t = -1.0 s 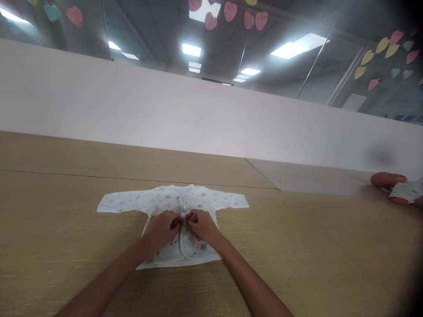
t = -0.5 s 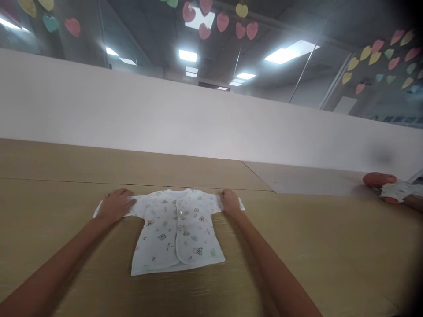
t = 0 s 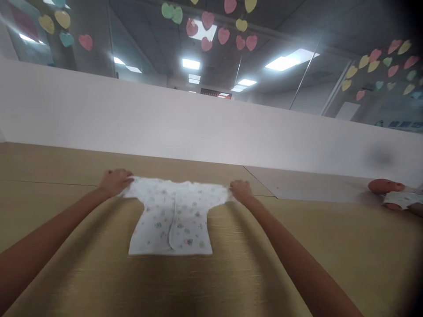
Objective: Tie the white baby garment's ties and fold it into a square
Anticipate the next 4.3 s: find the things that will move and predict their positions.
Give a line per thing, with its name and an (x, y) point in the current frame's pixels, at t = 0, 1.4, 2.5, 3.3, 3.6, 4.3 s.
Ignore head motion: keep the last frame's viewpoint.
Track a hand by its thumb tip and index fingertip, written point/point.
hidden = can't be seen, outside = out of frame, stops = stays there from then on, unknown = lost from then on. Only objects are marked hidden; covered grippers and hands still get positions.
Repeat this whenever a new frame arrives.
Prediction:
white patterned baby garment: (173, 216) (181, 201) stops
left hand: (132, 177)/(131, 176) (117, 198)/(117, 195) (123, 202)/(121, 196) (190, 205)/(195, 202) (196, 208)/(197, 198) (154, 213)/(159, 211)
right hand: (234, 188)/(232, 189) (237, 203)/(236, 198) (173, 219)/(172, 203) (209, 201)/(208, 200) (210, 203)/(206, 201) (212, 214)/(205, 212)

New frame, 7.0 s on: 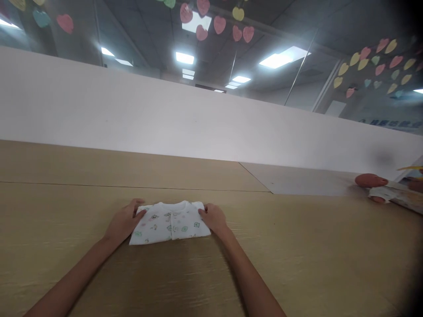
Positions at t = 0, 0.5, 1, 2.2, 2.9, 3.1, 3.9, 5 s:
right hand: (202, 210)/(203, 214) (200, 208)/(206, 215) (198, 209)/(203, 217) (198, 210)/(205, 217) (198, 211)/(204, 217) (198, 211)/(203, 217) (198, 210)/(204, 216) (200, 211)/(198, 202)

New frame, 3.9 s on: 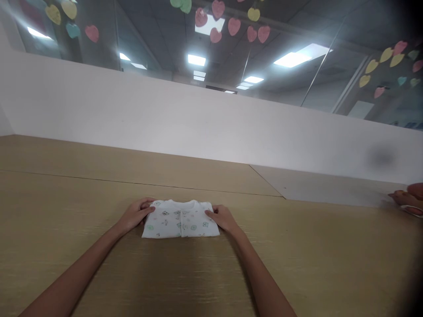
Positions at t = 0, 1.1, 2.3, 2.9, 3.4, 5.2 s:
white patterned baby garment: (180, 219) (180, 219) (184, 201) (186, 203) (186, 244) (181, 234)
left hand: (156, 207)/(157, 202) (156, 206)/(153, 205) (149, 145)/(136, 153) (153, 164)/(147, 164) (131, 172)/(132, 161) (107, 197)/(110, 194)
right hand: (207, 211)/(213, 218) (210, 212)/(207, 203) (239, 155)/(240, 163) (228, 168)/(238, 178) (246, 183)/(247, 185) (251, 203)/(249, 198)

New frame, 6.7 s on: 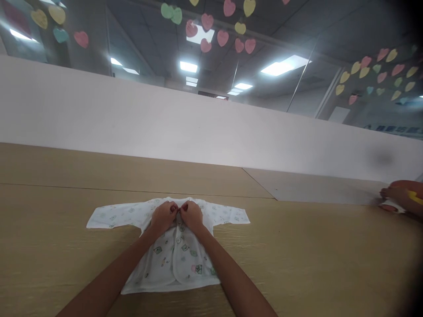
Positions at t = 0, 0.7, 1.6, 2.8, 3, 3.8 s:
left hand: (176, 208)/(176, 210) (175, 209)/(177, 211) (178, 206)/(179, 208) (180, 218)/(180, 214) (180, 217)/(180, 213) (177, 234)/(181, 223)
right hand: (183, 208)/(183, 209) (183, 208)/(182, 210) (186, 207)/(181, 206) (186, 222)/(179, 220) (187, 218)/(182, 217) (182, 228)/(177, 227)

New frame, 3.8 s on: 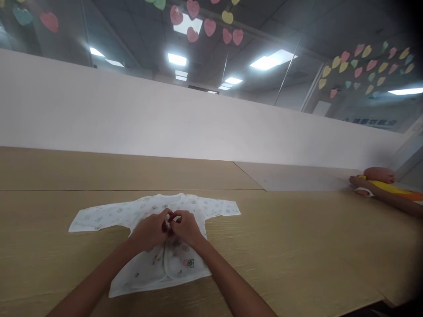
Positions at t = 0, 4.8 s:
left hand: (168, 230)/(172, 219) (167, 203)/(165, 200)
right hand: (173, 223)/(168, 223) (158, 200)/(162, 205)

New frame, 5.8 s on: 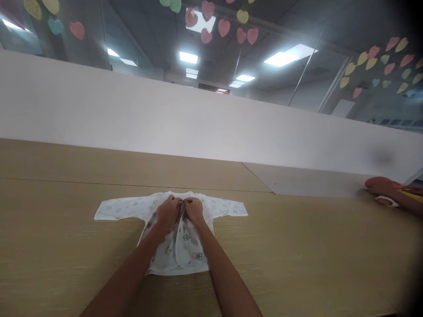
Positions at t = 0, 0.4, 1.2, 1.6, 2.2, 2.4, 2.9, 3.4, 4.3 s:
left hand: (180, 201)/(181, 200) (179, 201)/(181, 201) (178, 202)/(180, 198) (178, 202)/(179, 198) (172, 203)/(174, 200) (171, 211)/(174, 211) (174, 216)/(180, 214) (177, 214)/(182, 214) (178, 212)/(180, 206)
right hand: (186, 200)/(182, 203) (185, 200)/(180, 202) (183, 204)/(181, 204) (182, 204)/(181, 205) (185, 201)/(182, 202) (187, 202)/(184, 204) (180, 214)/(183, 219) (186, 213)/(182, 217) (184, 215)/(182, 216)

